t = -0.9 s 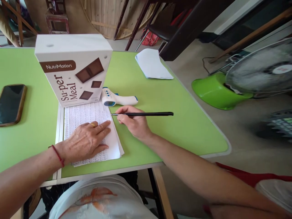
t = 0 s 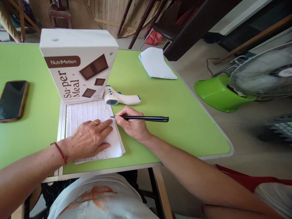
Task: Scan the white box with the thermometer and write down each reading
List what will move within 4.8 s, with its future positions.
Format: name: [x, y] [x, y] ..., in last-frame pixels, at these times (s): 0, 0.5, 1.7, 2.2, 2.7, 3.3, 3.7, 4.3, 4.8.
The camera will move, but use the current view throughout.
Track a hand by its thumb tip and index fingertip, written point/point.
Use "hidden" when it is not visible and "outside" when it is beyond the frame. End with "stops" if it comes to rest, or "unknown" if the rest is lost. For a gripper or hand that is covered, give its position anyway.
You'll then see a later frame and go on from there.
black pen: [140, 118] [140, 118] [141, 117] [144, 117] [142, 117] [142, 118] [147, 118] [122, 136] [104, 129]
left hand: [108, 143]/[109, 130] [108, 143]/[109, 130] [108, 143]/[109, 130] [107, 143]/[109, 131] [107, 143]/[108, 130] [107, 143]/[109, 130] [107, 143]/[108, 131] [50, 82]/[48, 83] [77, 94]/[67, 76]
right hand: [117, 116]/[119, 120] [117, 116]/[119, 120] [118, 116]/[121, 120] [119, 115]/[123, 120] [119, 116]/[122, 121] [119, 116]/[122, 120] [119, 115]/[122, 117] [119, 118]/[117, 120] [120, 121]/[112, 123]

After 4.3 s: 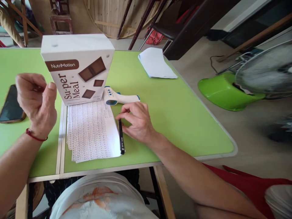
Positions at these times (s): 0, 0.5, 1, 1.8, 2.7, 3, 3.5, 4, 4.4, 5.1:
white Super Meal box: [79, 71] [78, 71] [80, 73] [75, 68] [94, 94] [95, 94] [94, 94] [94, 94] [95, 92] [81, 75]
white and blue infrared thermometer: [119, 98] [119, 98] [119, 98] [130, 79] [118, 108] [117, 108] [116, 107] [116, 107] [121, 106] [114, 97]
black pen: [121, 135] [103, 128] [98, 131] stops
left hand: [51, 84]/[50, 86] [77, 95]/[67, 78] [76, 98]/[66, 82] [79, 97]/[72, 87] [87, 117]/[82, 94] [88, 117]/[84, 94] [87, 117]/[85, 96] [87, 117]/[85, 97] [87, 115]/[83, 95] [76, 99]/[64, 78]
right hand: [119, 118]/[117, 120] [120, 121]/[112, 123] [121, 109]/[115, 102] [127, 94]/[129, 86] [110, 125]/[105, 112] [108, 125]/[105, 117] [108, 124]/[107, 122] [109, 125]/[107, 119] [111, 125]/[111, 124] [114, 106]/[112, 92]

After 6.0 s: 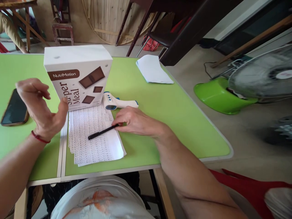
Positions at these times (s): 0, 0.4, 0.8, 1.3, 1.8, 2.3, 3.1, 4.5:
black pen: [104, 131] [148, 100] [136, 126] [134, 125] [134, 126] [135, 125] [135, 126] [137, 125]
left hand: [69, 99]/[53, 89] [105, 147]/[104, 138] stops
right hand: [116, 127]/[116, 130] [122, 106]/[123, 107] [115, 123]/[117, 124] [114, 122]/[118, 126] stops

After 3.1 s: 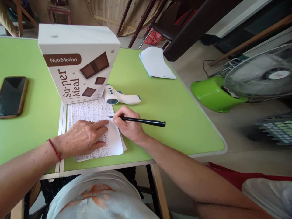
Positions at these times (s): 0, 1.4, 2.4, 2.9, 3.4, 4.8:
white Super Meal box: [80, 65] [80, 65] [80, 65] [78, 66] [83, 72] [98, 92]
white and blue infrared thermometer: [119, 97] [119, 97] [119, 97] [119, 97] [139, 80] [121, 109]
black pen: [137, 120] [139, 120] [102, 132] [98, 137] stops
right hand: [115, 117]/[119, 121] [117, 117]/[120, 121] [115, 124]/[110, 126] [120, 105]/[116, 92] [127, 98]/[132, 87] [112, 127]/[106, 117]

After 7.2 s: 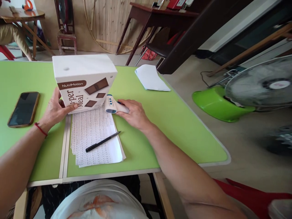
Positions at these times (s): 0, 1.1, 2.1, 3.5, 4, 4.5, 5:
black pen: [103, 141] [149, 116] [141, 127] [142, 126] stops
left hand: [80, 105]/[71, 89] [108, 143]/[110, 137] [110, 150]/[112, 138] stops
right hand: [113, 112]/[115, 103] [123, 121]/[125, 121] [119, 125]/[121, 130] [120, 125]/[123, 129] stops

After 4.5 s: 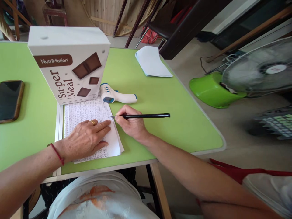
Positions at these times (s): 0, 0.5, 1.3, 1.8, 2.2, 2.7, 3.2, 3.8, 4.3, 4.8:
white Super Meal box: [72, 66] [72, 66] [72, 66] [72, 66] [72, 66] [71, 68] [80, 72] [92, 95] stops
white and blue infrared thermometer: [115, 96] [115, 96] [115, 96] [115, 96] [115, 96] [115, 96] [148, 80] [119, 109] [112, 110] [112, 110]
black pen: [141, 116] [142, 116] [144, 116] [122, 129] [101, 132] stops
left hand: [106, 142]/[108, 131] [106, 142]/[108, 130] [106, 142]/[108, 130] [102, 135]/[104, 132] [62, 88]/[25, 57] [74, 94]/[62, 80] [76, 100]/[62, 83] [85, 117]/[83, 97] [84, 119]/[83, 97] [84, 119]/[82, 97]
right hand: [117, 116]/[120, 120] [118, 116]/[121, 120] [119, 116]/[122, 119] [123, 111]/[118, 113] [115, 122]/[112, 124] [115, 102]/[115, 91] [131, 99]/[138, 83] [109, 127]/[106, 116] [100, 126]/[98, 115] [100, 127]/[98, 117]

